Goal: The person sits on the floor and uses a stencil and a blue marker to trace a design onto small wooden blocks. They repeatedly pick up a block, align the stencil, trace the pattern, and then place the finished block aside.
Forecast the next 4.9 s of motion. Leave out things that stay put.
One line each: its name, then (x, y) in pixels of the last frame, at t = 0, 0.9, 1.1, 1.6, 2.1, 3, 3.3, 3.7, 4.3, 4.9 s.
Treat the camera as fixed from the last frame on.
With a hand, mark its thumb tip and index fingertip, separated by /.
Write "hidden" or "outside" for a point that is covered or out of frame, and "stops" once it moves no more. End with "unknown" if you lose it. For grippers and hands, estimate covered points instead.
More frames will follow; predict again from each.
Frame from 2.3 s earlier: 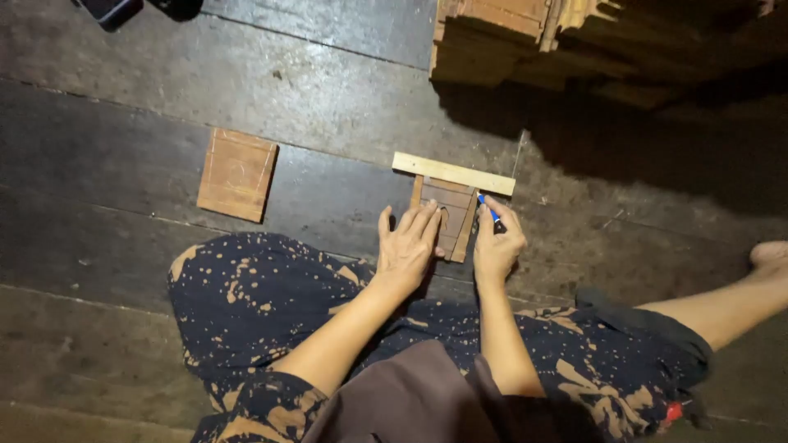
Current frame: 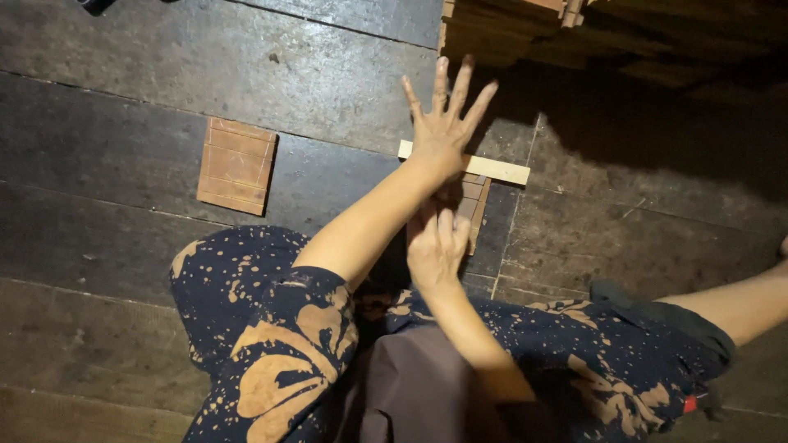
blue marker: hidden hidden hidden (484, 196) (462, 181) (468, 175) (479, 173) (474, 192) (464, 227) (462, 228)
left hand: (455, 158)/(493, 83) (442, 176)/(480, 89) (438, 193)/(452, 97) (439, 200)/(411, 119) (441, 198)/(407, 117) stops
right hand: (437, 236)/(428, 246) (418, 263)/(412, 260) (434, 267)/(429, 261) (485, 198)/(492, 190) (459, 178)/(462, 176) (463, 177)/(464, 172) (473, 177)/(476, 171) (473, 175)/(481, 175) (459, 224)/(462, 224) (456, 222)/(458, 226)

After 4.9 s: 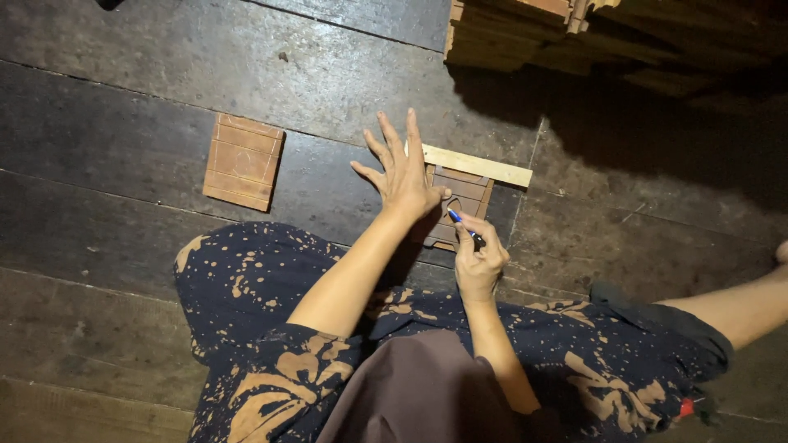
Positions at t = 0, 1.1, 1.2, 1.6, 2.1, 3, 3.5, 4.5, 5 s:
blue marker: (463, 225) (466, 219) (467, 223) (456, 209) (454, 210) (452, 220) (457, 216) (468, 208) (443, 268)
right hand: (457, 219)/(459, 223) (460, 221)/(464, 219) (461, 223)/(463, 220) (455, 231)/(444, 222) (444, 220)/(439, 220) (434, 228)/(432, 236) (440, 228)/(440, 232) (463, 202)/(462, 203) (439, 265)/(437, 260)

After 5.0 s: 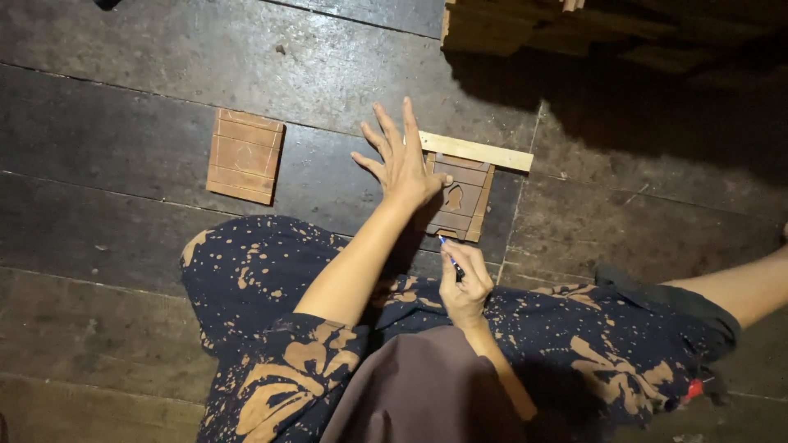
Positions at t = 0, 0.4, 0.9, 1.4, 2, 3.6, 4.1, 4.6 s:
blue marker: (449, 253) (444, 247) (444, 240) (468, 261) hidden hidden hidden hidden
dark brown cut-out stencil: (456, 197) (457, 197) (457, 197) (457, 198) (455, 194) (539, 236) stops
left hand: (447, 182)/(404, 102) (447, 180)/(405, 101) (449, 182)/(408, 101) (448, 183)/(410, 102) (437, 247)/(431, 187) (177, 408)/(159, 418) unknown
right hand: (445, 251)/(442, 246) (436, 255)/(429, 252) (444, 254)/(437, 248) (466, 251)/(461, 249) (447, 237)/(455, 208) unknown

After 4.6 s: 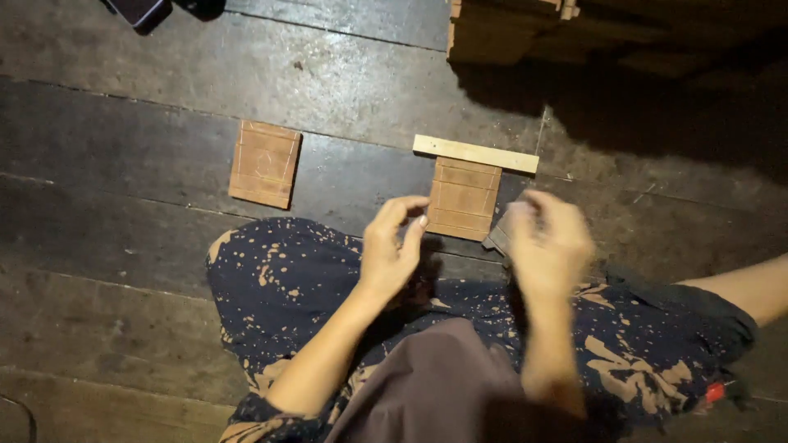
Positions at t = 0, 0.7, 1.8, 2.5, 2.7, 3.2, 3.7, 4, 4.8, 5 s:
blue marker: hidden (493, 234) (485, 248) (494, 248) (492, 249) (490, 245) (489, 240) (513, 246) (567, 226) (643, 200)
orange-brown wooden block: (463, 198) (462, 201) (270, 160) (276, 157) (277, 157) (267, 164) stops
reddish-brown wooden block: outside outside outside outside outside outside outside (492, 110) (515, 193) (594, 170)
left hand: (422, 218)/(428, 203) (434, 225)/(428, 197) (304, 191)/(239, 131) (304, 191)/(243, 131) (304, 189)/(246, 129) (520, 6)/outside outside (481, 164)/(478, 94) (474, 249)/(469, 196) (448, 247)/(450, 206)
right hand: (524, 221)/(532, 200) (479, 230)/(492, 217) (466, 237)/(470, 229) (477, 237)/(480, 228) (477, 238)/(479, 229) (479, 235)/(477, 227) (478, 233)/(477, 225) (503, 228)/(504, 219) (534, 214)/(547, 207) (606, 184)/(620, 185)

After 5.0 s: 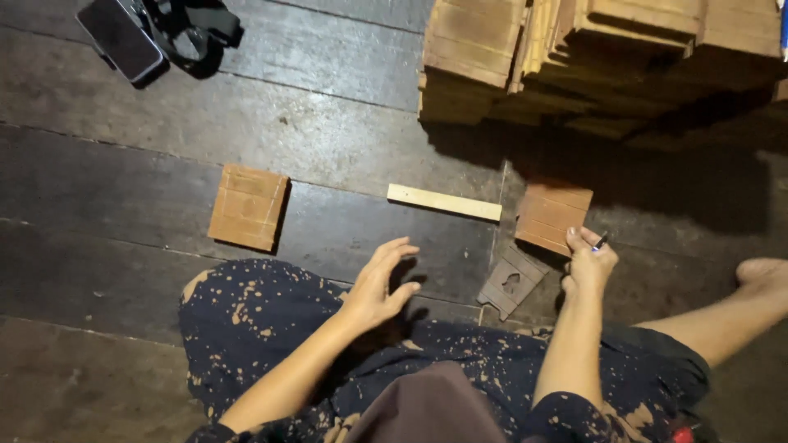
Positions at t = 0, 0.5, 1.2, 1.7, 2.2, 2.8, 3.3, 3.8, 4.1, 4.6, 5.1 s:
blue marker: (598, 245) (551, 178) (459, 50) hidden hidden hidden (510, 297) (495, 293) (506, 289) (488, 289) (470, 289)
dark brown cut-out stencil: (512, 282) (512, 282) (512, 282) (512, 282) (512, 282) (512, 282) (516, 280) (501, 271) (518, 266) (505, 269) (435, 241)
tan wooden block with dark stain: (473, 39) (473, 39) (477, 21) (460, 60) (433, 255) (436, 242) stops
left hand: (417, 287)/(419, 248) (414, 260)/(416, 236) (410, 254)/(412, 234) (400, 236)/(403, 218) (407, 255)/(403, 232) (418, 282)/(414, 225) (417, 283)/(417, 233) (415, 286)/(422, 239) (421, 283)/(421, 244) (421, 282)/(419, 242) (409, 280)/(414, 234)
right hand: (565, 229)/(578, 230) (474, 93)/(474, 68) (419, 46)/(487, 32) (424, 109)/(478, 74) (405, 297)/(438, 274) (436, 281)/(457, 263) (486, 294)/(529, 283) (471, 288)/(513, 279) (483, 283)/(521, 277) (480, 291)/(531, 281) (420, 271)/(459, 254)

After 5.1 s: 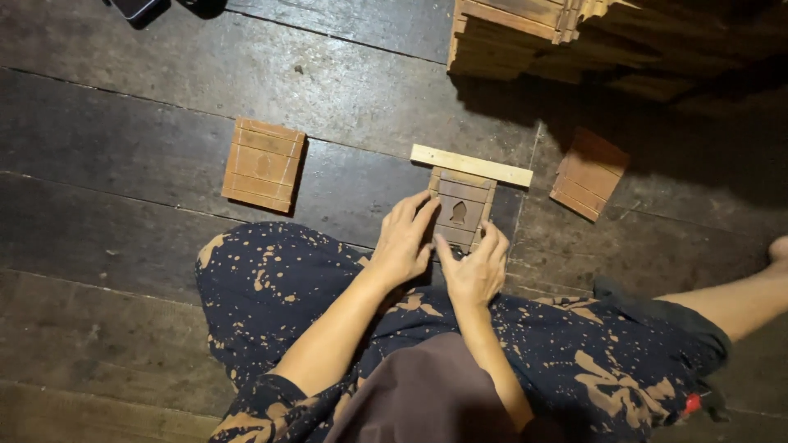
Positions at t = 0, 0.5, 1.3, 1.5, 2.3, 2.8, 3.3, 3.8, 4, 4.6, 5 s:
blue marker: (492, 260) (473, 259) (511, 210) (504, 200) (511, 229) (518, 231) (505, 202) (501, 254) (506, 222) (482, 268) (448, 251)
left hand: (431, 250)/(438, 202) (443, 249)/(443, 202) (450, 245)/(451, 204) (449, 244)/(451, 204) (444, 245)/(446, 204) (448, 247)/(452, 205) (448, 244)/(454, 205) (449, 244)/(454, 204) (449, 245)/(455, 206) (451, 243)/(454, 204) (449, 186)/(452, 190)
right hand: (442, 241)/(484, 225) (457, 248)/(475, 232) (504, 199)/(508, 198) (496, 193)/(500, 187) (516, 220)/(516, 221) (517, 222)/(520, 221) (499, 195)/(504, 188) (496, 247)/(496, 241) (501, 214)/(504, 207) (476, 271)/(477, 261) (440, 249)/(442, 242)

